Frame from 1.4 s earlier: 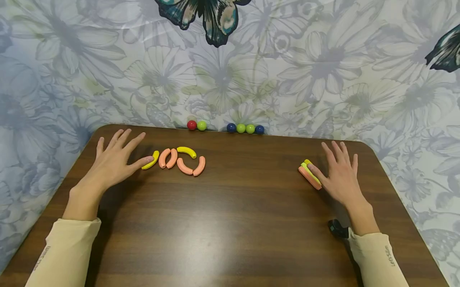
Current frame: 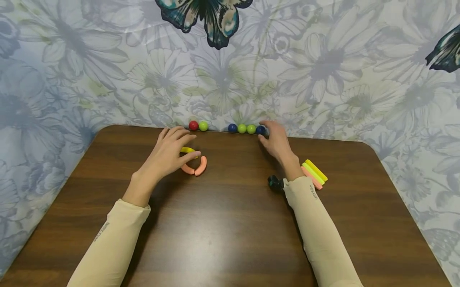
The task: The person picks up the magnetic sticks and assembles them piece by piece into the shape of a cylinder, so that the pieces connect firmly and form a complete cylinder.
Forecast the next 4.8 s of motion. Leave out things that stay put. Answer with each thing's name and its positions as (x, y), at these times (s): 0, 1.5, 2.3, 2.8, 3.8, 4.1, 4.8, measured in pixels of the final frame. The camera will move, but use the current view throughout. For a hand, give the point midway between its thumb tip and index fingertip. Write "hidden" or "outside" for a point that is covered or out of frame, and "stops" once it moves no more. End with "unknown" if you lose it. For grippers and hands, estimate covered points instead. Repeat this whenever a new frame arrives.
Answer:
blue magnetic ball: (261, 130) (260, 130) (249, 153) (247, 160) (251, 161) (262, 160) (265, 160)
pink curved magnetic stick: (202, 166) (212, 166) (221, 170) (236, 173) (245, 173) (254, 174) (257, 173)
left hand: (192, 145) (207, 171) (213, 176) (226, 177) (235, 179) (228, 167) (194, 131)
right hand: (253, 129) (253, 130) (244, 154) (241, 160) (245, 160) (256, 160) (258, 160)

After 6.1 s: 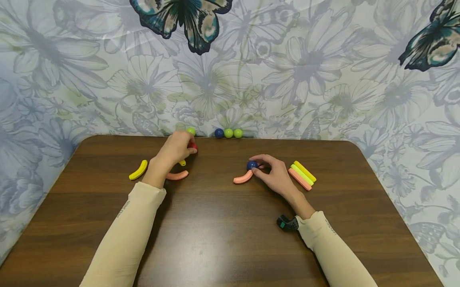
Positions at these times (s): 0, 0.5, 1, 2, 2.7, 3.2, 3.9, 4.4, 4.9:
blue magnetic ball: (252, 165) (252, 164) (251, 163) (245, 157) stops
pink curved magnetic stick: (244, 178) (243, 176) (244, 175) (250, 166) stops
red magnetic ball: (194, 147) (216, 161) (229, 174) (244, 178) (246, 181) stops
pink curved magnetic stick: (178, 176) (178, 176) (178, 176) (178, 176) (178, 176) (182, 178) (187, 180) (205, 184) (206, 184)
left hand: (190, 149) (212, 164) (226, 178) (239, 182) (224, 178) (188, 169) (185, 181) (203, 185) (204, 184)

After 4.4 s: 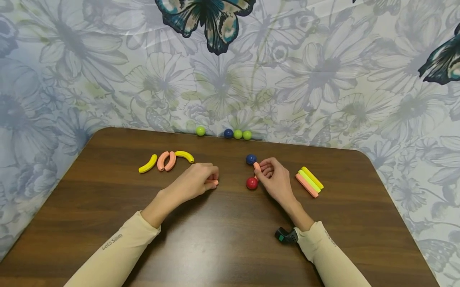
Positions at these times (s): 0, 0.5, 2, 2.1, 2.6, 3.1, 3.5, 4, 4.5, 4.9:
blue magnetic ball: (251, 160) (251, 160) (240, 166) (240, 166) (241, 167) (249, 164) (254, 162) stops
pink curved magnetic stick: (257, 169) (258, 169) (250, 175) (250, 175) (251, 174) (256, 173) (259, 172) stops
red magnetic ball: (252, 183) (252, 183) (249, 192) (249, 192) (249, 191) (251, 189) (252, 187) stops
pink curved magnetic stick: (213, 183) (214, 182) (230, 168) (230, 168) (231, 168) (234, 166) (239, 163) stops
yellow curved magnetic stick: (185, 155) (185, 155) (185, 155) (185, 155) (185, 155) (185, 155) (189, 156) (192, 156) (206, 164) (216, 171)
left hand: (210, 183) (211, 183) (224, 171) (225, 171) (224, 171) (204, 156) (181, 154) (183, 155) (200, 165) (211, 175)
right hand: (252, 169) (251, 168) (244, 174) (244, 174) (244, 173) (249, 169) (252, 167) stops

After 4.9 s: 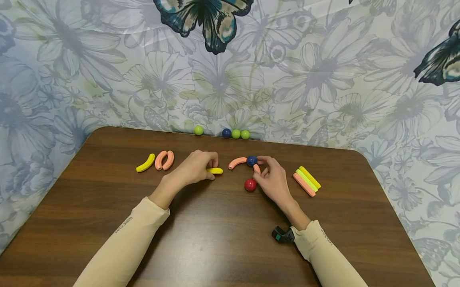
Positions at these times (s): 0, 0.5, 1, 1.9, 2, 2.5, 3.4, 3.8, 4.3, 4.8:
yellow curved magnetic stick: (214, 171) (225, 183) (234, 189) stops
blue magnetic ball: (226, 133) (226, 133) (226, 133) (226, 133) (226, 133) (226, 133) (227, 139) (226, 145) (223, 159) (228, 170)
left hand: (209, 174) (218, 186) (226, 191) (230, 172) (227, 163) (223, 140) (223, 139) (222, 146) (220, 161) (224, 169)

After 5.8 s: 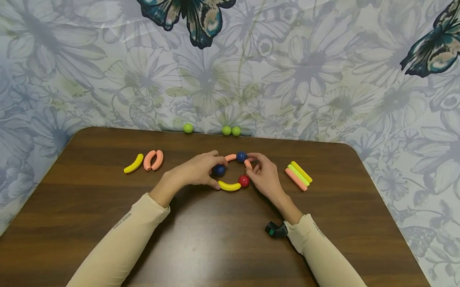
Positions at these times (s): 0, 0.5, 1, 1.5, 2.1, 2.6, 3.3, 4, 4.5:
yellow curved magnetic stick: (229, 187) (227, 181) (224, 179) stops
yellow straight magnetic stick: (302, 171) (302, 171) (302, 171) (302, 171) (299, 169) (298, 168) (306, 163) (268, 143) (234, 145)
left hand: (219, 179) (218, 175) (218, 170) (216, 167) (216, 168) (220, 168) (220, 167) (218, 164) (218, 163)
right hand: (241, 161) (241, 162) (242, 162) (244, 159) (283, 157) (296, 167) (299, 164) (263, 145) (228, 146)

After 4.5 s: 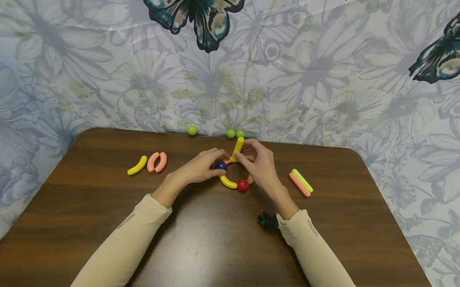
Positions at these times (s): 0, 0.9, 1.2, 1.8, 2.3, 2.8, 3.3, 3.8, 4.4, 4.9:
blue magnetic ball: hidden hidden hidden hidden (247, 163) (247, 164) (246, 166) (247, 171) stops
pink curved magnetic stick: (250, 179) hidden hidden hidden (252, 176) (250, 177) (248, 181) (244, 186) (238, 188) (238, 188)
red magnetic ball: (243, 186) (243, 186) (243, 186) (243, 186) (242, 187) (240, 189) (235, 190) (229, 192) (222, 188) (221, 188)
yellow curved magnetic stick: (228, 183) (227, 183) (227, 183) (226, 183) (226, 183) (224, 183) (221, 183) (218, 183) (214, 178) (214, 178)
yellow straight magnetic stick: (238, 148) (224, 156) (224, 155) (222, 156) (222, 156) (221, 156) (220, 156) (221, 155) (223, 151) (222, 150)
lime green straight magnetic stick: (303, 180) (303, 180) (303, 180) (303, 180) (303, 180) (302, 180) (301, 179) (306, 176) (280, 163) (255, 160)
left hand: (222, 166) (221, 165) (221, 165) (220, 167) (221, 166) (220, 165) (219, 165) (217, 166) (215, 164) (212, 167)
right hand: (232, 150) (217, 159) (216, 160) (217, 162) (264, 160) (301, 177) (299, 180) (304, 179) (277, 167) (249, 164)

